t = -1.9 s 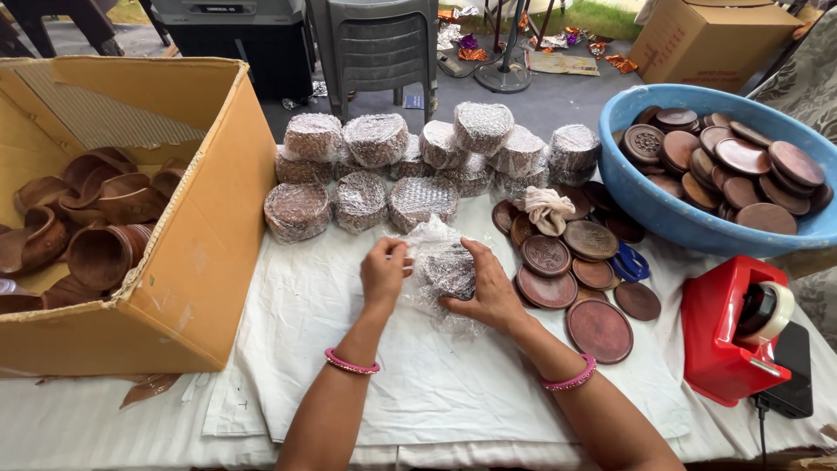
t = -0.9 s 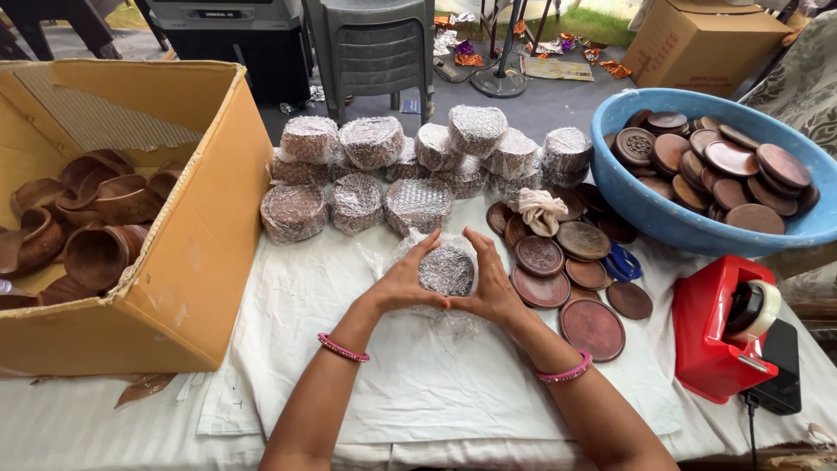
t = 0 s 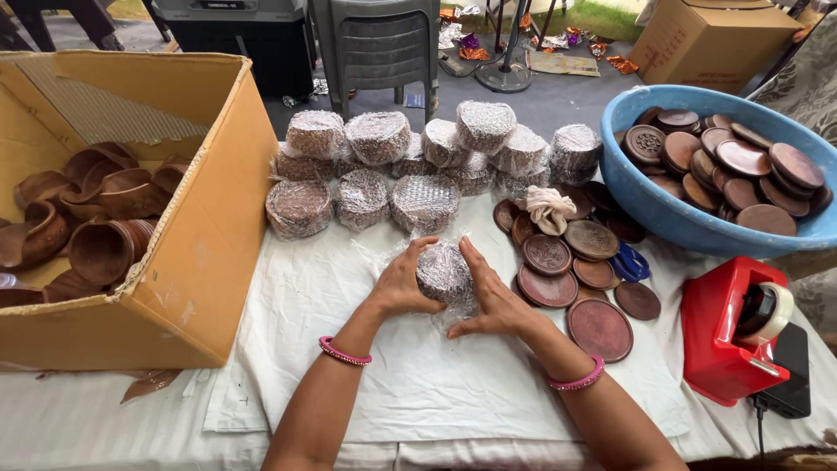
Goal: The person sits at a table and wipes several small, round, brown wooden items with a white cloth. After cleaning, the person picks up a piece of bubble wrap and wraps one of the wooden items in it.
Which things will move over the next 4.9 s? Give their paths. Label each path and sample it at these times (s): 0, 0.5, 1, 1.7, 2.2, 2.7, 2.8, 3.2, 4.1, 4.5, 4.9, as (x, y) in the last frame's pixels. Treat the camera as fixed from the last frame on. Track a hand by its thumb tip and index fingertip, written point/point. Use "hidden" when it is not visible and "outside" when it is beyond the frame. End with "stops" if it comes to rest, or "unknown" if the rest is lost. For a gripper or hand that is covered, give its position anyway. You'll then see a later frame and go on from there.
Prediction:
round brown wooden coaster set: (443, 272) (451, 259) (450, 279) (450, 289) stops
clear bubble wrap sheet: (445, 279) (454, 261) (450, 282) (458, 295) (463, 279) (459, 283) (455, 288) (450, 291) (446, 287) (453, 286) (459, 290)
left hand: (441, 310)/(434, 238) (455, 279)/(426, 225) (432, 262)/(422, 239) (451, 298)/(439, 288) (450, 286)/(442, 282) (451, 327)/(439, 286) (445, 313)/(435, 286) (439, 275)/(431, 273) (432, 278)/(435, 267) (439, 272)/(435, 265) (443, 273)/(435, 269)
right hand: (451, 335)/(466, 241) (466, 281)/(486, 255) (472, 267)/(483, 250) (501, 261)/(508, 254) (465, 327)/(458, 318) (449, 308)/(456, 296) (451, 303)/(458, 295) (446, 291)/(449, 291) (441, 291)/(459, 277) (487, 268)/(489, 272) (792, 290)/(795, 284)

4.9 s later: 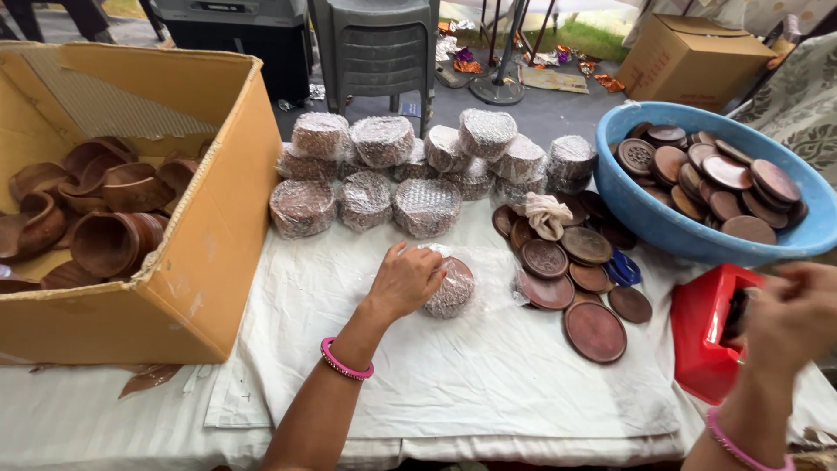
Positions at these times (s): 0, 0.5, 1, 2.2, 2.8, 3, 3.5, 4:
left hand: (445, 271)/(437, 268) (444, 272)/(434, 263) (444, 270)/(438, 266) (447, 270)/(454, 262) (446, 270)/(457, 261) (446, 270)/(459, 258) (487, 248)/(488, 239) (442, 216)/(436, 214)
right hand: (773, 291)/(776, 285) (533, 262)/(525, 234) (448, 220)/(443, 216) (517, 261)/(515, 241) (533, 249)/(536, 236) (520, 252)/(525, 238) (496, 258)/(505, 240) (513, 248)/(525, 230)

